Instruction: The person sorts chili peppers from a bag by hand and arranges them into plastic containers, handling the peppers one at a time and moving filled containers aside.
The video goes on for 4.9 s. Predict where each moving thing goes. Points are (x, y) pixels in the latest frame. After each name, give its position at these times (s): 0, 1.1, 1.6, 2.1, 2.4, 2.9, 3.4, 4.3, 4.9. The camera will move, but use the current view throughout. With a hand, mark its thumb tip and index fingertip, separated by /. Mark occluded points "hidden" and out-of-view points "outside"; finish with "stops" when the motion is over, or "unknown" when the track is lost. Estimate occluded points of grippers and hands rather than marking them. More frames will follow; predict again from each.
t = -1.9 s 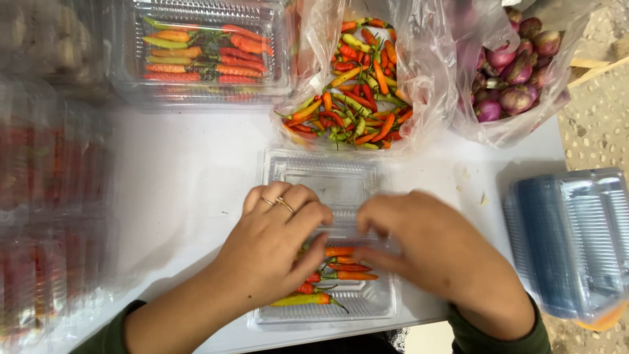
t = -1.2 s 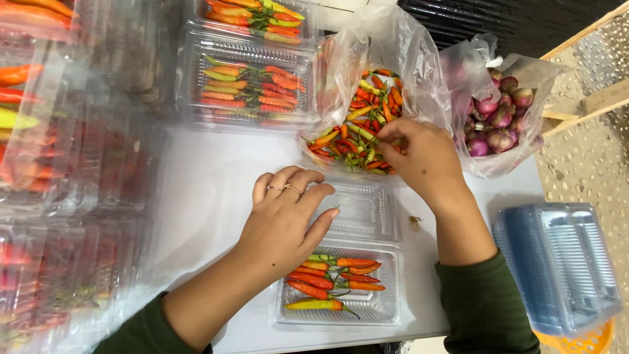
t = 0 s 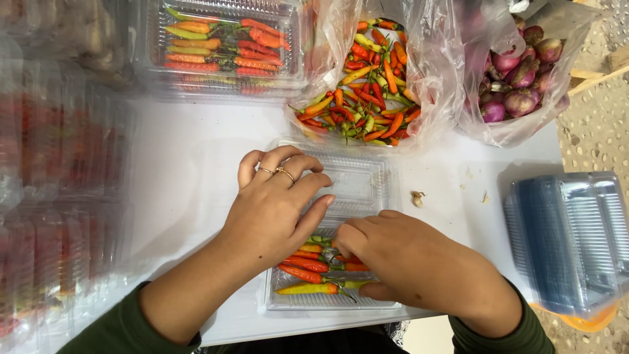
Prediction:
curved light orange chili: hidden hidden hidden hidden hidden hidden (366, 94) (356, 294) (343, 288)
left hand: (329, 198)/(326, 185) (316, 174)/(315, 137) (317, 178)/(310, 148) (315, 177)/(310, 152) (313, 175)/(308, 151) (313, 175)/(307, 154) (318, 182)/(317, 163) (349, 272)/(340, 229) (351, 271)/(337, 229)
right hand: (365, 297)/(354, 262) (381, 123)/(372, 106) (311, 120)/(310, 100) (358, 98)/(362, 83) (341, 127)/(346, 117) (336, 118)/(348, 116) (391, 100)/(400, 90) (393, 289)/(395, 297) (361, 289)/(359, 289)

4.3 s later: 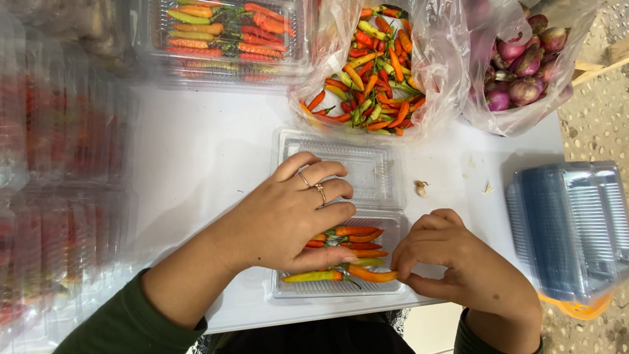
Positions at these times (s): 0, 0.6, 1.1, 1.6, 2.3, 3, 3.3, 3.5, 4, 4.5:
clear plastic clamshell container: (340, 216) (340, 216) (340, 216) (340, 216) (346, 219) (357, 193) (353, 197) (347, 213) (340, 222) (367, 198)
curved light orange chili: (371, 274) (356, 270) (376, 283) stops
left hand: (357, 258)/(347, 216) (359, 257)/(344, 216) (315, 159)/(301, 138) (302, 152)/(287, 121) (308, 153)/(305, 111) (302, 155)/(320, 155) (291, 141)/(319, 156) (261, 123)/(314, 154) (310, 174)/(312, 156) (303, 149)/(307, 147)
right hand: (398, 276)/(401, 284) (366, 277)/(365, 276) (402, 211)/(401, 190) (404, 193)/(404, 160) (422, 187)/(423, 189) (464, 173)/(451, 171) (531, 189)/(434, 171) (521, 190)/(435, 201) (396, 234)/(392, 196) (498, 185)/(411, 166)

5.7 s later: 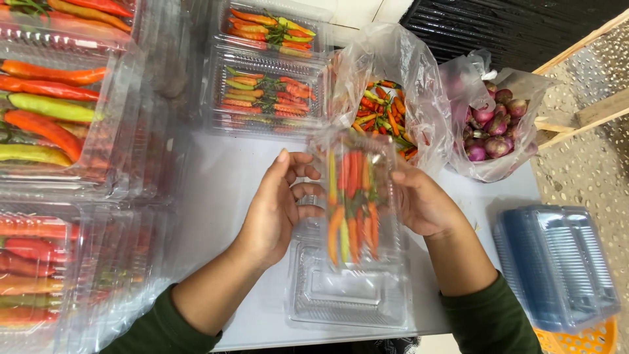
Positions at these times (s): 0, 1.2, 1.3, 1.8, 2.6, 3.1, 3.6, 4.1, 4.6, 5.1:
clear plastic clamshell container: (356, 202) (280, 89) (282, 87) (275, 74) stops
orange chili with long green stem: hidden hidden hidden hidden hidden hidden hidden hidden (335, 246) (316, 261)
left hand: (283, 153)/(310, 163) (282, 153)/(247, 124) (278, 152)/(244, 125) (269, 154)/(252, 120) (347, 208)/(341, 181) (354, 222)/(345, 180) (336, 201)/(326, 176) (320, 200)/(321, 177) (314, 200)/(303, 173) (313, 203)/(303, 177)
right hand: (395, 175)/(370, 156) (352, 74)/(339, 75) (349, 72)/(349, 70) (355, 75)/(354, 57) (400, 149)/(395, 137) (383, 174)/(383, 163) (397, 163)/(401, 154) (395, 130)/(397, 116) (338, 254)/(338, 245) (323, 256)/(338, 264)

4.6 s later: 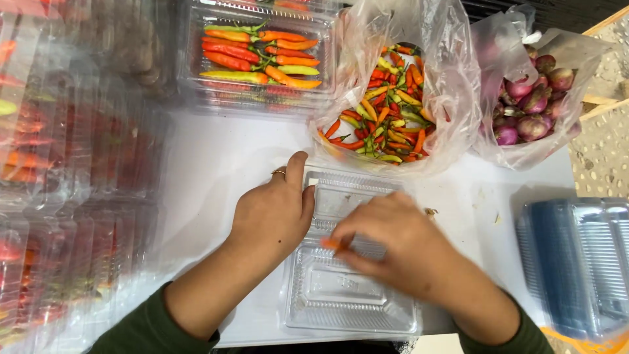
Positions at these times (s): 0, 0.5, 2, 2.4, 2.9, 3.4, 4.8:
orange chili with long green stem: (332, 244) (311, 258) (326, 263) stops
small yellow-green chili: hidden hidden hidden hidden hidden (405, 145) (316, 278)
small mustard-yellow chili: hidden hidden hidden hidden hidden (417, 148) (326, 275)
left hand: (311, 189)/(300, 156) (311, 191)/(300, 161) (348, 209)/(337, 182) (333, 197)/(323, 182) (331, 194)/(322, 183) (330, 191)/(333, 185) (339, 198)/(334, 198)
right hand: (335, 253)/(334, 246) (318, 256)/(335, 264) (411, 139)/(411, 137) (405, 141)/(411, 133) (398, 152)/(408, 140) (403, 163)/(410, 151) (333, 280)/(336, 277)

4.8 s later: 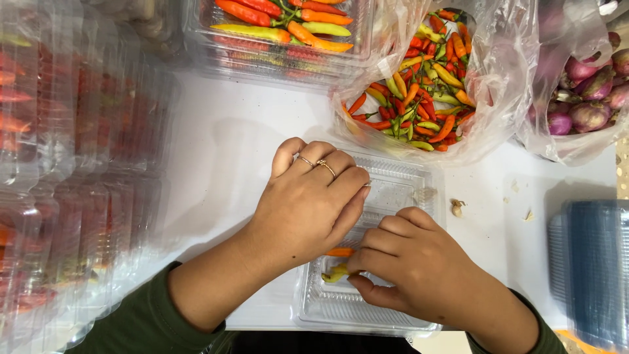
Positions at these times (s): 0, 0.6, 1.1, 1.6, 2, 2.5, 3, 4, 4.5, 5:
small red and yellow chili: hidden hidden hidden (353, 269) (357, 272) (326, 281) (333, 273) stops
left hand: (363, 185)/(357, 184) (363, 186)/(355, 186) (365, 186)/(355, 186) (363, 188)/(354, 185) (366, 185)/(357, 185) (363, 187)/(354, 187) (364, 187)/(355, 186) (365, 187)/(355, 187) (370, 188)/(369, 155) (369, 182)/(371, 158)
right hand: (347, 272)/(351, 270) (349, 262)/(347, 252) (347, 274)/(342, 261) (349, 280)/(363, 267) (362, 271)/(378, 265) (332, 285)/(354, 272) (338, 277)/(351, 259) (340, 275)/(358, 263) (464, 145)/(446, 129) (462, 137)/(470, 127)

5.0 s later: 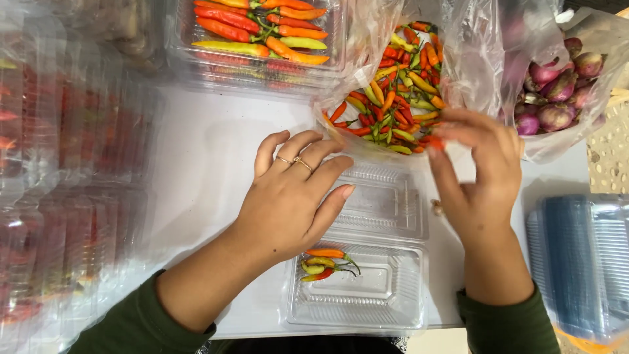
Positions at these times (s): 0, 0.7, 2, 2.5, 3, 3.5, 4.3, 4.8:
curved red-orange chili: (431, 143) (316, 287) (319, 282) stops
short orange chili: hidden hidden hidden (421, 133) (371, 213) (343, 293) (308, 294) (308, 294)
short red chili: hidden hidden hidden (414, 121) (364, 205) (340, 172) (344, 178) (358, 209)
left hand: (347, 187)/(349, 165) (351, 203)/(349, 188) (347, 194)/(345, 153) (351, 192)/(356, 170) (352, 209)/(366, 196) (337, 184)/(334, 174) (344, 185)/(345, 168) (354, 215)/(347, 200)
right hand: (433, 142)/(439, 133) (325, 292)/(328, 284) (415, 122)/(417, 105) (438, 129)/(439, 123) (380, 205)/(378, 201) (337, 289)/(342, 275) (360, 239)/(364, 232) (363, 238)/(381, 216)

